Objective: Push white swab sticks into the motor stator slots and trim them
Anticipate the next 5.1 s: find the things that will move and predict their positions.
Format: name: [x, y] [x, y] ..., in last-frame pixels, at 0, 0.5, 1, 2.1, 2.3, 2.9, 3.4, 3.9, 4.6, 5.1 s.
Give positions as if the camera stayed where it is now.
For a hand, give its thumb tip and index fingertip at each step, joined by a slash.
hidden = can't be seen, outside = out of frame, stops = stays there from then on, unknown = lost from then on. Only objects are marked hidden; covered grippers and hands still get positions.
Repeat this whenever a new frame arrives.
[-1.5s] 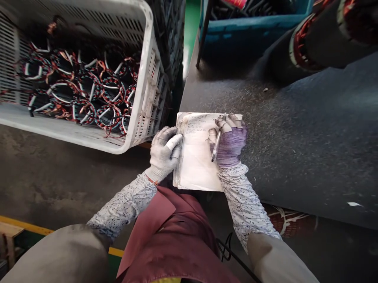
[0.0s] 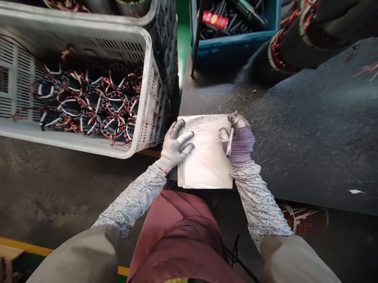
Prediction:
clear ballpoint pen: [231, 139] [218, 146] hidden [225, 143] [225, 143] [227, 144] [226, 143] [228, 144] [235, 140] [239, 138]
left hand: [191, 145]/[190, 136] [192, 151]/[199, 144] stops
right hand: [221, 131]/[223, 118] [214, 136]/[215, 127] unknown

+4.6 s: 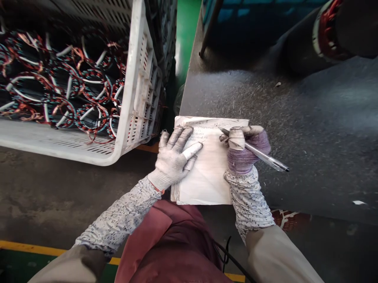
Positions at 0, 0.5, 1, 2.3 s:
clear ballpoint pen: [255, 150] [264, 150] [271, 161] [249, 152]
left hand: [195, 156]/[201, 146] [195, 159]/[201, 147] [198, 167]/[207, 151] [195, 157]/[201, 147]
right hand: [238, 127]/[240, 133] [243, 123]/[243, 131] [236, 132]/[248, 142] [226, 129]/[228, 134]

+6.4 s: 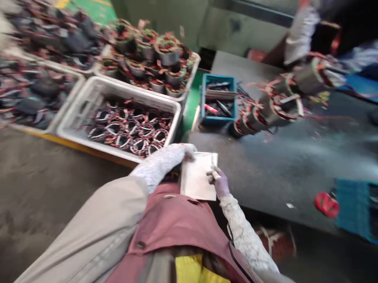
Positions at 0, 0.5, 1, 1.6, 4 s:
clear ballpoint pen: [213, 165] [210, 155] [204, 155] [202, 157] [252, 168]
white paper notepad: [199, 175] [201, 175] [200, 175] [199, 175] [257, 159]
left hand: [202, 158]/[200, 157] [203, 158]/[199, 158] [202, 158]/[198, 160] [201, 159]/[197, 161] [243, 204]/[233, 200]
right hand: [212, 169]/[211, 168] [210, 159]/[212, 156] [202, 161]/[206, 161] [200, 164]/[202, 165] [261, 201]/[257, 195]

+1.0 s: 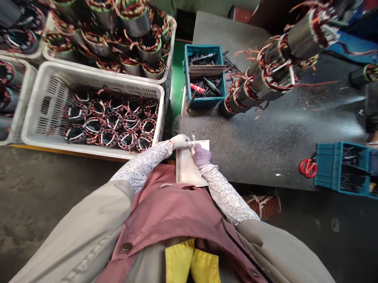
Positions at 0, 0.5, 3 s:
clear ballpoint pen: [193, 141] [191, 144] [240, 149]
white paper notepad: [192, 163] [191, 163] [245, 139]
left hand: [191, 146]/[188, 149] [191, 147]/[187, 150] [235, 183]/[225, 180]
right hand: [192, 148]/[196, 148] [190, 152]/[192, 152] [250, 177]/[247, 172]

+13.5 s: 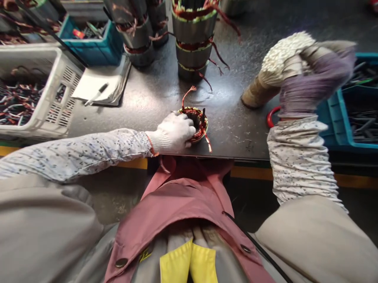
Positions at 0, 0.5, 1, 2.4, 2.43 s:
left hand: [187, 144]/[188, 135] [186, 141]/[192, 136] [195, 139]/[200, 133] [195, 135]/[202, 115] [194, 134]/[201, 116]

